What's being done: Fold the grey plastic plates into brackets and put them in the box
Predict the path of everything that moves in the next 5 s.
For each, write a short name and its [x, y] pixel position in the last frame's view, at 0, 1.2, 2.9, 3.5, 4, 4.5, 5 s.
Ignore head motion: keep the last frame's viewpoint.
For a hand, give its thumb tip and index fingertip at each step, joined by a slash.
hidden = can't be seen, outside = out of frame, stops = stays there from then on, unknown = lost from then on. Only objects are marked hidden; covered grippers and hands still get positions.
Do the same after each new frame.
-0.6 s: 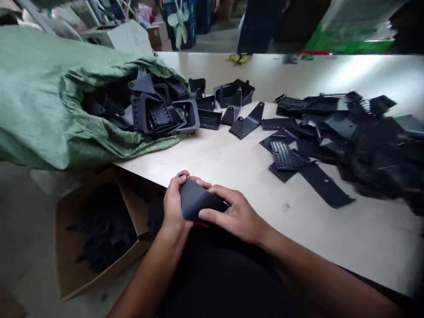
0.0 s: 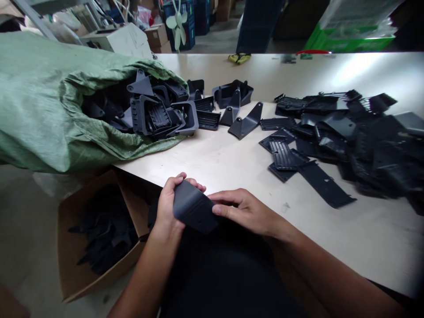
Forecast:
grey folded plastic bracket: [195, 208] [197, 188] [188, 202] [188, 200] [184, 201] [189, 215] [93, 216]
left hand: [185, 178]/[184, 176] [182, 177]/[179, 189] unknown
right hand: [213, 209]/[201, 200] [224, 164]/[220, 163] [205, 203]/[194, 200] [200, 200]/[191, 204] [190, 198]/[186, 203] [177, 196]/[187, 208] [179, 190]/[184, 198]

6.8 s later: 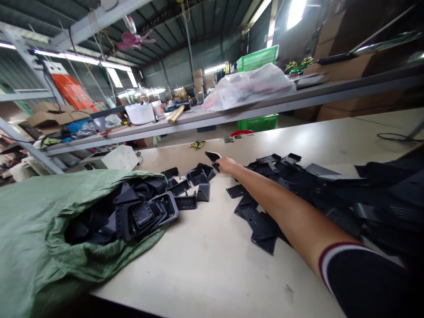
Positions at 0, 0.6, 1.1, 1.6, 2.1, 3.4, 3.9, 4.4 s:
grey bracket with triangular ends: [214, 159] [210, 179] [208, 232] [191, 267] [166, 315] [161, 291] [159, 289] [153, 289]
grey slotted plastic plate: [255, 218] [255, 218] [255, 218] [255, 218] [260, 203] [177, 284] [174, 288] [169, 293]
right hand: [214, 168]/[215, 164] [210, 195]/[209, 193] [207, 225]/[212, 233] [226, 232]/[229, 217] [265, 209]/[260, 203] outside/[169, 281] outside/[166, 285] [166, 315]/[166, 276]

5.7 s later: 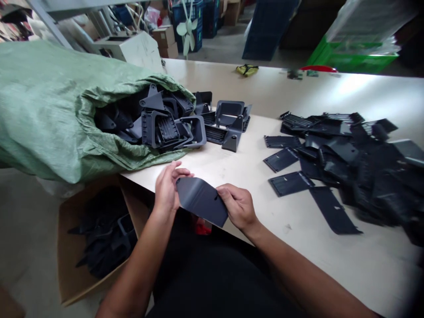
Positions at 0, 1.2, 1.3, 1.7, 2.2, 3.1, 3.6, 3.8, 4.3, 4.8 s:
grey bracket with triangular ends: [189, 191] [197, 187] [198, 187] [194, 202] [198, 202] [193, 204] [196, 206] [197, 208] [195, 210] [203, 204]
grey slotted plastic plate: [206, 203] [205, 179] [206, 180] [194, 217] [203, 213] [199, 217] [201, 217] [203, 220] [201, 224] [215, 217]
left hand: [175, 159]/[179, 163] [189, 183]/[187, 189] [191, 186]/[189, 191] [198, 179]/[204, 178] [197, 183]/[196, 180] [189, 181]/[187, 179] [194, 185]/[192, 183] [196, 187]/[193, 186] [188, 185]/[186, 183] [191, 188]/[193, 192]
right hand: [218, 189]/[214, 199] [215, 180]/[209, 190] [213, 181]/[206, 190] [200, 223]/[205, 223] [203, 212]/[197, 207] [211, 206]/[199, 207] [212, 214]/[202, 218] [212, 212]/[206, 223] [211, 203]/[210, 218] [220, 200]/[222, 215]

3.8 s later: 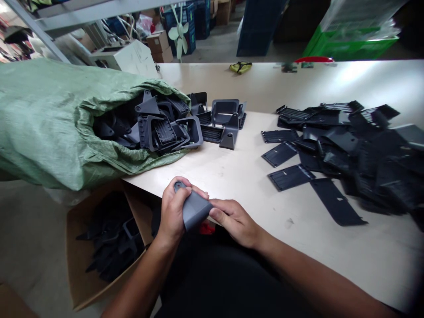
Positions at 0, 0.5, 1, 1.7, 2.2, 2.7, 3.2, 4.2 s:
grey bracket with triangular ends: [194, 207] [192, 209] [201, 203] [202, 208] [215, 225] [257, 269] [263, 293] [141, 253]
grey slotted plastic plate: [200, 218] [199, 222] [213, 215] [204, 196] [218, 248] [264, 285] [271, 311] [159, 247]
left hand: [192, 186]/[188, 185] [185, 185]/[183, 183] [189, 188]/[192, 192] [197, 203]/[199, 204] [202, 208]/[220, 209] [252, 237]/[246, 236] [256, 259]/[244, 252] [127, 248]/[135, 269]
right hand: [209, 209]/[205, 222] [207, 201]/[208, 216] [217, 198]/[220, 212] [227, 208]/[223, 211] [231, 252]/[224, 248] [278, 282]/[260, 275] outside/[253, 283] [197, 211]/[199, 217]

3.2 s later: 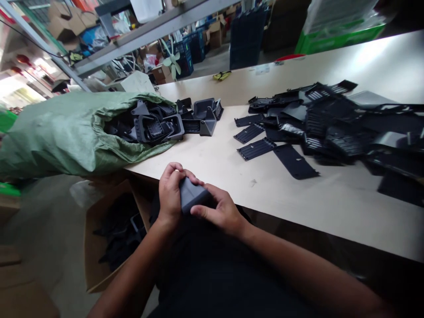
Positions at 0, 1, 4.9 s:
grey bracket with triangular ends: [192, 194] [132, 210] hidden
grey slotted plastic plate: [197, 204] [146, 207] hidden
dark ribbed plastic bracket: [191, 126] [191, 126] [187, 112]
left hand: [186, 173]/[180, 171] [122, 206]/[127, 219] [156, 198]/[164, 203]
right hand: [188, 211]/[192, 196] [172, 174]/[176, 183] [181, 113]/[184, 105]

